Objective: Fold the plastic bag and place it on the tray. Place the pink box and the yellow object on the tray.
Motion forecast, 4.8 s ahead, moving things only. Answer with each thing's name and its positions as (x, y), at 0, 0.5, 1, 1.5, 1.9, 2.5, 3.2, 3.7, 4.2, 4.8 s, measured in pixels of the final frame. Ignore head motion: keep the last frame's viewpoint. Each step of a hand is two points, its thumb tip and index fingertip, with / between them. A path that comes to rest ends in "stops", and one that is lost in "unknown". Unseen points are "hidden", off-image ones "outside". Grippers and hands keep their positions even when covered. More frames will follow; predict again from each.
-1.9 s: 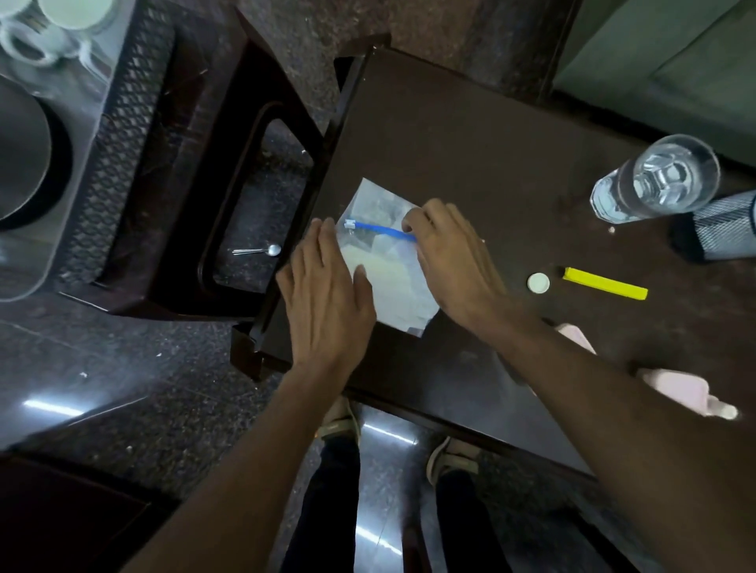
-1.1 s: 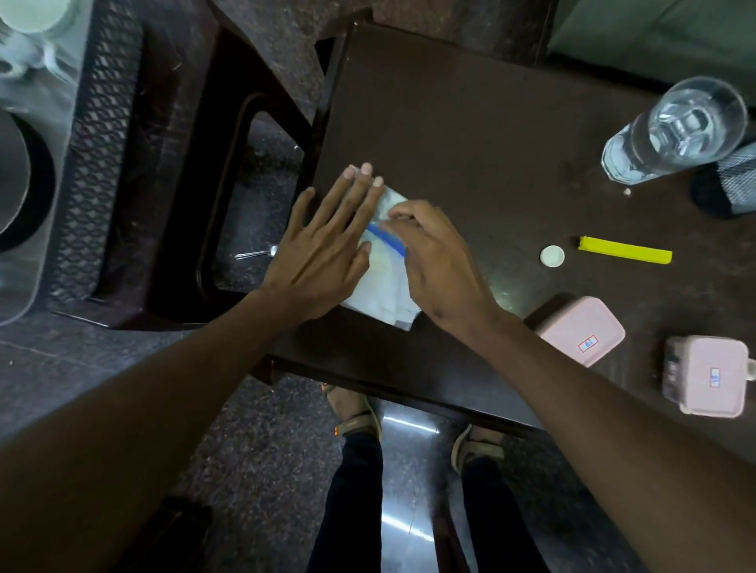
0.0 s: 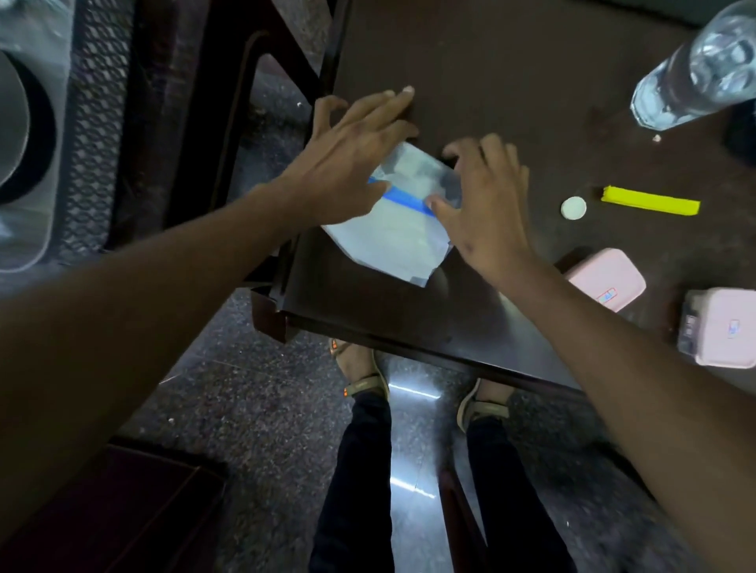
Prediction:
clear plastic bag with blue zip strip: (396, 219) (412, 210) (418, 214) (416, 205) (393, 181) (123, 134) outside outside hidden hidden
left hand: (374, 185)/(402, 130) (370, 171)/(394, 140) (408, 238)/(408, 158) (405, 237)/(400, 159) (409, 227)/(404, 156) (246, 199)/(221, 163) outside (52, 219)/(58, 213) (458, 270)/(446, 232) (609, 323)/(594, 269)
right hand: (432, 200)/(447, 161) (464, 199)/(448, 168) (439, 261)/(438, 210) (390, 246)/(418, 181) (437, 206)/(451, 170) (371, 154)/(353, 87) (3, 64)/outside (6, 112)/(3, 98) (595, 308)/(564, 263) (695, 339)/(676, 269)

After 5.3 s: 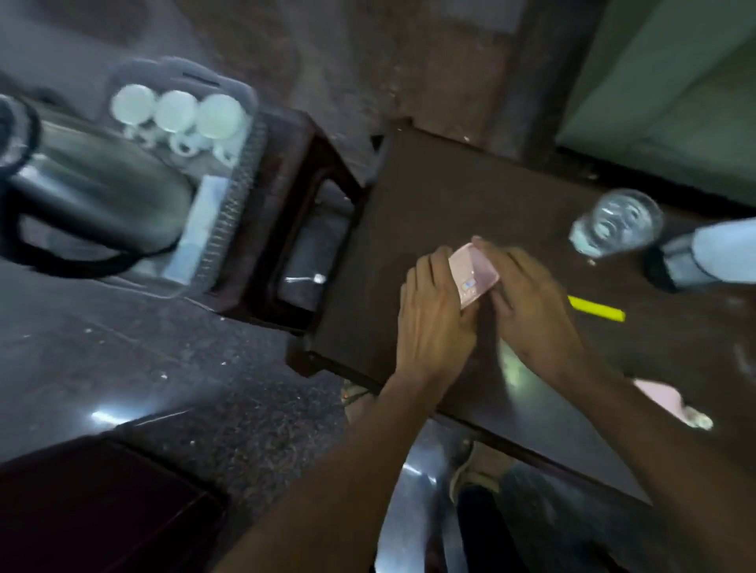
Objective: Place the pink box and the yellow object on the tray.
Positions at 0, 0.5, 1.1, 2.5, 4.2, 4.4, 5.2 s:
pink lidded box: (471, 274) (193, 184) (219, 185) hidden (212, 192) stops
pink lidded box: (659, 396) hidden hidden (651, 388) (188, 244) stops
left hand: (472, 297)/(447, 250) (196, 210)/(158, 167) (195, 199)/(206, 192) (631, 428)/(621, 362) unknown
right hand: (495, 294)/(480, 246) (213, 179)/(188, 162) (244, 201)/(225, 191) (673, 406)/(668, 366) (342, 305)/(323, 265) (542, 392)/(523, 345) (689, 417)/(703, 395)

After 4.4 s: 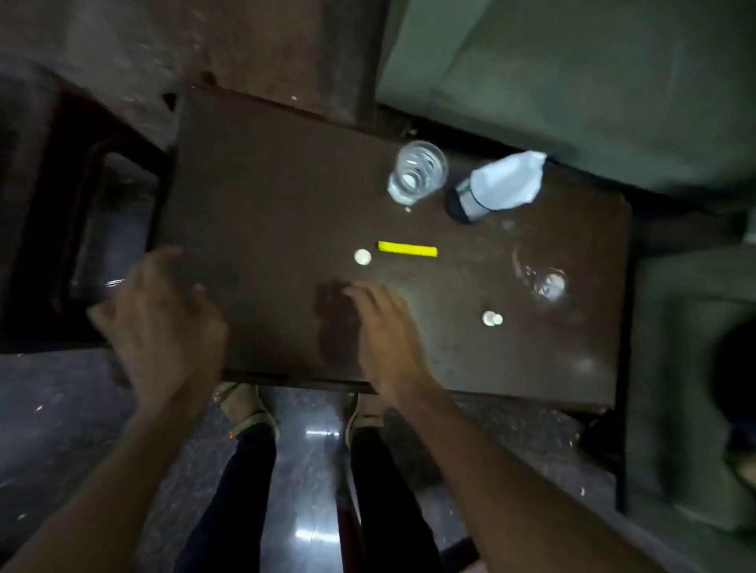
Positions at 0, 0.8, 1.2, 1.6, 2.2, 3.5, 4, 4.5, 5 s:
yellow stick-shaped clip: (408, 249) (408, 249) (408, 249) (408, 249) hidden (415, 253) (275, 211) outside outside
round white cap: (363, 256) (363, 256) (348, 250) (2, 204) hidden hidden hidden hidden hidden
small white bottle: (491, 318) (492, 318) (478, 312) (190, 192) outside hidden hidden outside outside
left hand: (185, 291)/(167, 257) (384, 276)/(366, 245) (346, 257)/(346, 245) outside outside (381, 261)/(392, 239) (245, 229)/(248, 216) outside outside
right hand: (372, 332)/(352, 294) (487, 317)/(494, 298) (475, 315)/(471, 306) (172, 198)/(157, 183) outside (444, 261)/(434, 248) (317, 211)/(300, 195) outside outside

